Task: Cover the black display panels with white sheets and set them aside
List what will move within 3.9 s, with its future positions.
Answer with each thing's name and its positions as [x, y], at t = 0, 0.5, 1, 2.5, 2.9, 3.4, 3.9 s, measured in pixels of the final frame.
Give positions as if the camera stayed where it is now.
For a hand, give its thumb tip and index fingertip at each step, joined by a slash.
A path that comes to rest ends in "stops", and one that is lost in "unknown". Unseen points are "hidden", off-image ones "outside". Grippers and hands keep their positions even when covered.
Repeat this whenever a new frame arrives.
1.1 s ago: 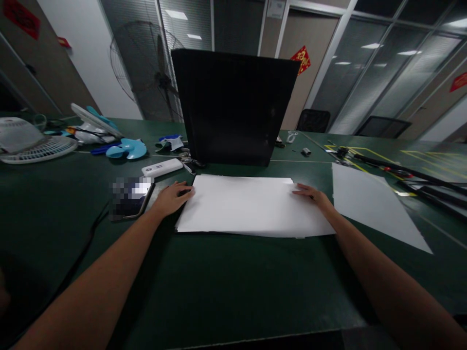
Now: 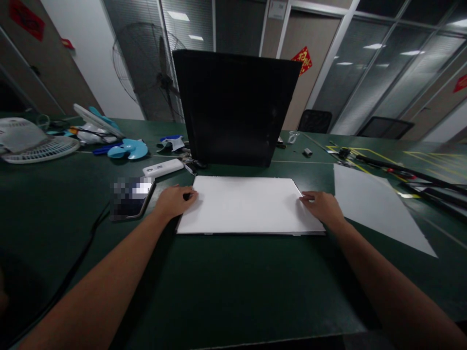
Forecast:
translucent white sheet: [374, 204] [374, 204] [367, 201] [234, 220] [241, 198] [240, 203] [241, 203]
left hand: [196, 194]/[196, 194] [188, 189]/[186, 189] [188, 189]/[186, 190] [182, 192]/[184, 190] [186, 186]/[187, 190] [188, 194]/[191, 187] [191, 194]/[193, 186]
right hand: [302, 199]/[302, 193] [324, 195]/[337, 190] [329, 199]/[338, 200] [298, 203]/[288, 203] [296, 207]/[287, 209] [296, 211]/[290, 212] [295, 198]/[295, 192]

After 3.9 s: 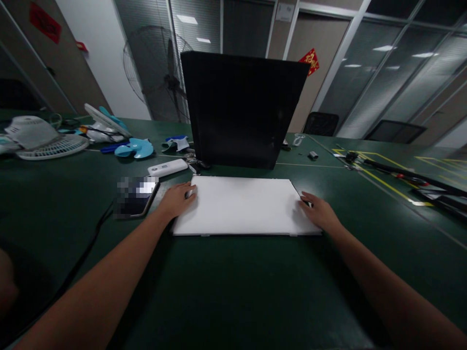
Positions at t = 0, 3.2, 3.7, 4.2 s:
black display panel: hidden [339, 245] [241, 219] [247, 220]
translucent white sheet: [244, 205] [413, 219] [403, 216] [392, 214]
left hand: [195, 194]/[196, 187] [300, 219]/[301, 220] [228, 240]/[228, 238] [243, 275]/[252, 269]
right hand: [299, 202]/[300, 196] [376, 225]/[363, 217] unknown

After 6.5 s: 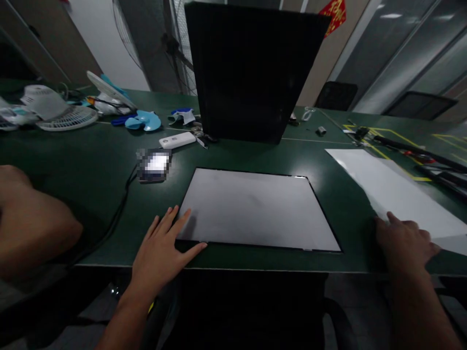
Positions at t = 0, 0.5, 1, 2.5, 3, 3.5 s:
white sheet: [398, 194] [372, 189] [307, 211] [253, 205] stops
left hand: [202, 242]/[190, 209] [202, 241]/[191, 214] [202, 240]/[190, 209] [201, 240]/[196, 231] [200, 242]/[201, 232] [198, 243]/[199, 225]
right hand: [381, 216]/[389, 217] [380, 234]/[382, 219] [326, 282]/[309, 260] [367, 221]/[389, 218] [373, 222]/[389, 220] unknown

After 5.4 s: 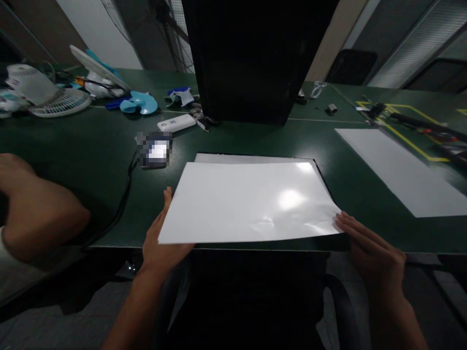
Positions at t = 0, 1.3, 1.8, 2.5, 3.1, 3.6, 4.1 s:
glossy white sheet: [252, 200] [260, 192] stops
translucent white sheet: [398, 170] [398, 170] [378, 172] [257, 192] stops
left hand: [199, 225]/[171, 190] [206, 225]/[202, 212] [205, 225]/[201, 212] [204, 223]/[174, 189] [207, 229]/[201, 202] [207, 229]/[201, 203] [207, 227]/[203, 208]

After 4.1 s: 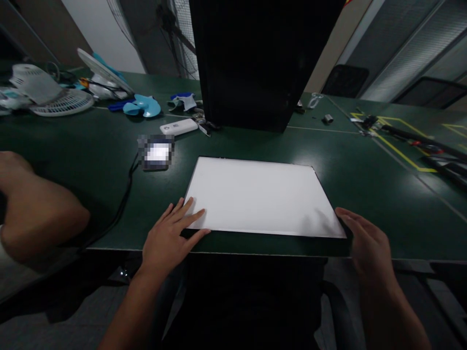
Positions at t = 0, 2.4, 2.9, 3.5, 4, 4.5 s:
black display panel: hidden [370, 225] [315, 213] [246, 191] stops
translucent white sheet: [261, 196] [405, 205] [414, 193] [411, 196] [313, 181] [255, 189]
left hand: [208, 230]/[204, 211] [365, 214]/[354, 207] [290, 206]/[284, 205] [252, 222]/[252, 212] [216, 215]/[210, 193] [212, 220]/[205, 203]
right hand: [342, 215]/[337, 213] [382, 222]/[371, 209] [398, 214]/[404, 202] [404, 212]/[402, 206] [320, 217]/[299, 205] [293, 221]/[277, 212]

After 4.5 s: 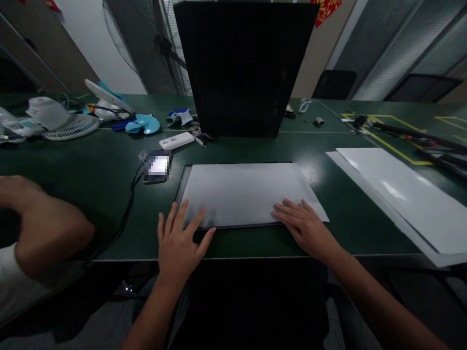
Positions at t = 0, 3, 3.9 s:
glossy white sheet: [405, 194] hidden [229, 205]
translucent white sheet: [248, 193] [237, 198] [237, 198]
left hand: [208, 226]/[201, 210] [214, 228]/[194, 203] [188, 226]/[191, 210]

